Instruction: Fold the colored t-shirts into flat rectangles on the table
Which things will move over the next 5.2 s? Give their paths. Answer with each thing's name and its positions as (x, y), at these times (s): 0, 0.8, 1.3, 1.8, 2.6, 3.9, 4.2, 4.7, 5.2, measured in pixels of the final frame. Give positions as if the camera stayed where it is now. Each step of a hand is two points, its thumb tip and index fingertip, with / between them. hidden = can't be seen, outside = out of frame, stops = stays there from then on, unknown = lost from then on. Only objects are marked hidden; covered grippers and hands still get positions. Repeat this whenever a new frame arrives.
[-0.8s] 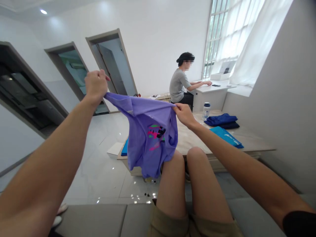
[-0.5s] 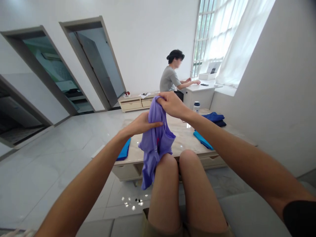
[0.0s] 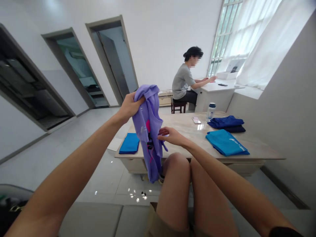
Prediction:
purple printed t-shirt: (149, 130) (162, 123) (182, 128) (182, 147) (181, 139) (173, 152) (173, 149) (173, 143) (176, 142)
left hand: (150, 96)/(146, 100) (117, 100)/(118, 100) (138, 106)/(139, 110) (143, 128)/(144, 127) (131, 130)/(132, 130) (158, 144)/(156, 139) (158, 138)/(156, 134) (161, 128)/(159, 125) (146, 156)/(145, 155)
right hand: (156, 140)/(158, 135) (211, 75)/(206, 74) (249, 85)/(235, 84) (232, 115)/(228, 114) (244, 125)/(241, 124) (188, 144)/(189, 139) (186, 138)/(187, 133) (182, 128)/(183, 124) (215, 162)/(212, 159)

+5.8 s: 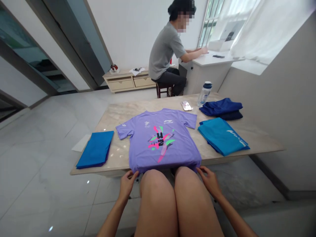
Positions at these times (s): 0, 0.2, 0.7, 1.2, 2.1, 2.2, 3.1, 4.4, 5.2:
purple printed t-shirt: (161, 140) (159, 139) (158, 145) (158, 145) (156, 145) (157, 145) (159, 146) (162, 145) (157, 128)
left hand: (139, 170)/(136, 171) (133, 169)/(132, 171) (123, 184)/(123, 184) (139, 153)/(140, 147) (140, 152)/(142, 147) (138, 150)/(140, 146) (119, 140)/(116, 139) (139, 127)/(135, 126) (132, 99)/(129, 98)
right hand: (197, 168)/(197, 168) (197, 170)/(197, 172) (209, 181)/(208, 182) (205, 139)/(204, 139) unknown

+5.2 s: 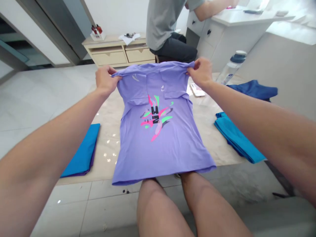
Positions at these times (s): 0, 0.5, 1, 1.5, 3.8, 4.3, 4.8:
purple printed t-shirt: (159, 122) (160, 141) (159, 144) (161, 147) (146, 158) (145, 156) (146, 155)
left hand: (122, 76)/(117, 76) (119, 143)/(120, 141) (124, 159)/(123, 153) (114, 174)/(118, 176) (149, 151)/(149, 150) (127, 162)/(128, 157) (126, 168)/(122, 153)
right hand: (187, 70)/(188, 70) (202, 138)/(201, 137) (191, 154)/(189, 144) (212, 166)/(208, 168) (156, 126)/(158, 127) (134, 123)/(135, 128) (134, 132)/(132, 126)

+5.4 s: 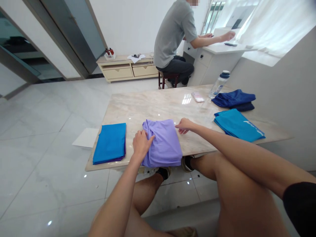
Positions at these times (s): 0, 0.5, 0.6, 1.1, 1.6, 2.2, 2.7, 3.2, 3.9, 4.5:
purple printed t-shirt: (162, 143) (160, 145) (160, 146) (158, 146) (155, 146) (157, 147) (151, 135) (151, 132) (152, 134) (161, 144)
left hand: (152, 136)/(147, 135) (140, 141)/(139, 144) (145, 143)/(141, 148) (144, 159)/(140, 163) (144, 143)/(139, 141) (151, 149)/(146, 150) (139, 133)/(137, 132) (132, 134)/(121, 130) (131, 138)/(129, 141) (142, 140)/(139, 142)
right hand: (174, 130)/(177, 130) (160, 124)/(158, 125) (154, 125)/(152, 123) (148, 122)/(148, 123) (170, 140)/(173, 140) (168, 144)/(172, 143) (166, 126)/(166, 125) (166, 117)/(168, 109) (164, 115)/(166, 115) (171, 127)/(173, 128)

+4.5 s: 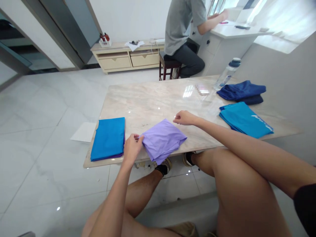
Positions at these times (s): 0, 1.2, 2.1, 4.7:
purple printed t-shirt: (162, 140) (95, 117) (116, 141) (103, 136)
left hand: (142, 136)/(139, 137) (80, 111)/(73, 112) (107, 138)/(102, 141) (205, 181)/(200, 173)
right hand: (173, 122)/(176, 123) (180, 127)/(180, 128) (169, 134)/(169, 133) (236, 213)/(258, 186)

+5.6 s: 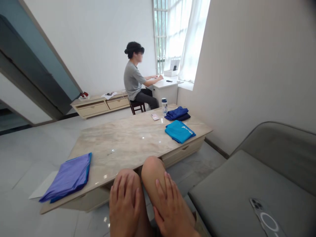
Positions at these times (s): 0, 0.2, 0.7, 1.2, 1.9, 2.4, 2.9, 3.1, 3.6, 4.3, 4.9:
turquoise t-shirt with white lettering: (180, 131) (180, 131) (180, 131) (180, 131) (180, 131) (179, 127) (160, 124) (147, 135) (132, 145) (136, 139) (132, 153)
right hand: (159, 204)/(157, 181) (159, 203)/(159, 180) (164, 200)/(163, 177) (165, 199)/(165, 177) (180, 147)/(179, 148) (179, 133)/(180, 133) (162, 100)/(162, 103) (144, 98)/(145, 101) (134, 122)/(132, 120) (158, 116)/(152, 112) (129, 145)/(129, 134)

